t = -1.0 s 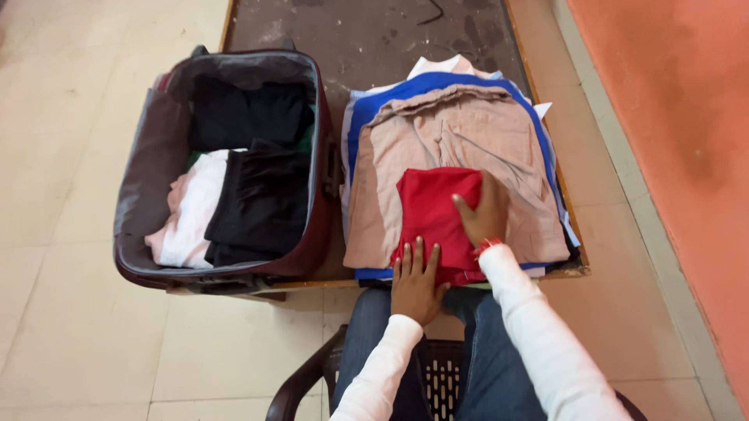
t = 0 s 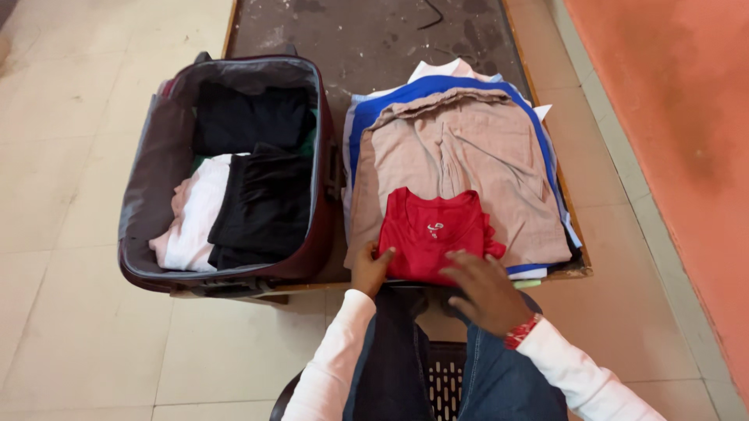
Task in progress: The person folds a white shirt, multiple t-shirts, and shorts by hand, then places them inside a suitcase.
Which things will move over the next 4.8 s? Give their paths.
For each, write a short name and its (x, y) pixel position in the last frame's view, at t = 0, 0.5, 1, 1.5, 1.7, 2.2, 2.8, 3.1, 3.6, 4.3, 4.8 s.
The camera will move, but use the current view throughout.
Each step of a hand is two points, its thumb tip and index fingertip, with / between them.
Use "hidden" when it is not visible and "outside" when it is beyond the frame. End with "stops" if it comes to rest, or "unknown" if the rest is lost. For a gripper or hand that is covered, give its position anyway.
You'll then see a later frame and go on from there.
red folded t-shirt: (435, 236) (432, 250) (431, 251) (437, 250) (437, 256) (433, 257) (437, 258) (436, 260) (266, 205) (240, 219) (251, 222)
left hand: (393, 250)/(384, 246) (394, 266)/(390, 262) (398, 266)/(393, 261) (398, 248)/(393, 253) (394, 252)/(400, 262) (399, 246)/(394, 239) (393, 244)/(397, 234) (395, 244)/(398, 239) (212, 204)/(218, 193) (231, 218)/(196, 189) (248, 258)/(226, 202)
right hand: (453, 302)/(446, 269) (474, 260)/(488, 238) (467, 262)/(485, 232) (481, 256)/(496, 231) (478, 250)/(484, 231) (477, 248)/(477, 241) (484, 247)/(482, 237) (483, 247)/(480, 238) (325, 190)/(323, 172) (270, 221)/(262, 175) (290, 256)/(281, 200)

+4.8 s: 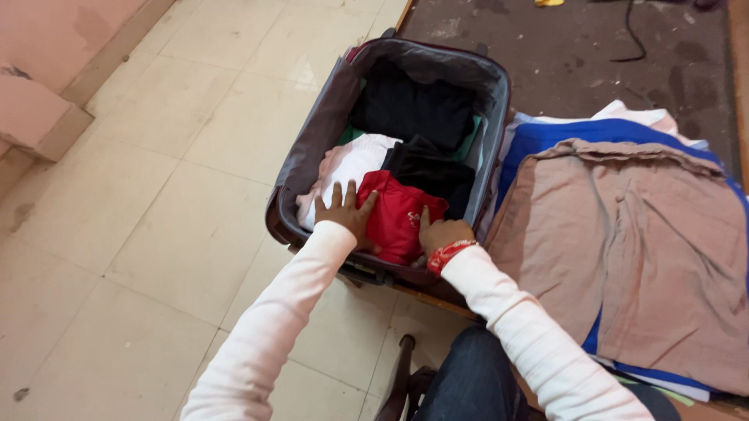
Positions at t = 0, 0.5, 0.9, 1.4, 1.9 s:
red folded t-shirt: (396, 219) (399, 218) (398, 218) (402, 235) (402, 235)
left hand: (378, 252)/(376, 189) (364, 258)/(386, 184) (378, 220)/(395, 187) (418, 255)/(447, 215) (476, 303)/(449, 290)
right hand: (416, 266)/(426, 206) (416, 272)/(429, 206) (424, 244)/(423, 213) (447, 274)/(454, 240) (691, 367)/(736, 365)

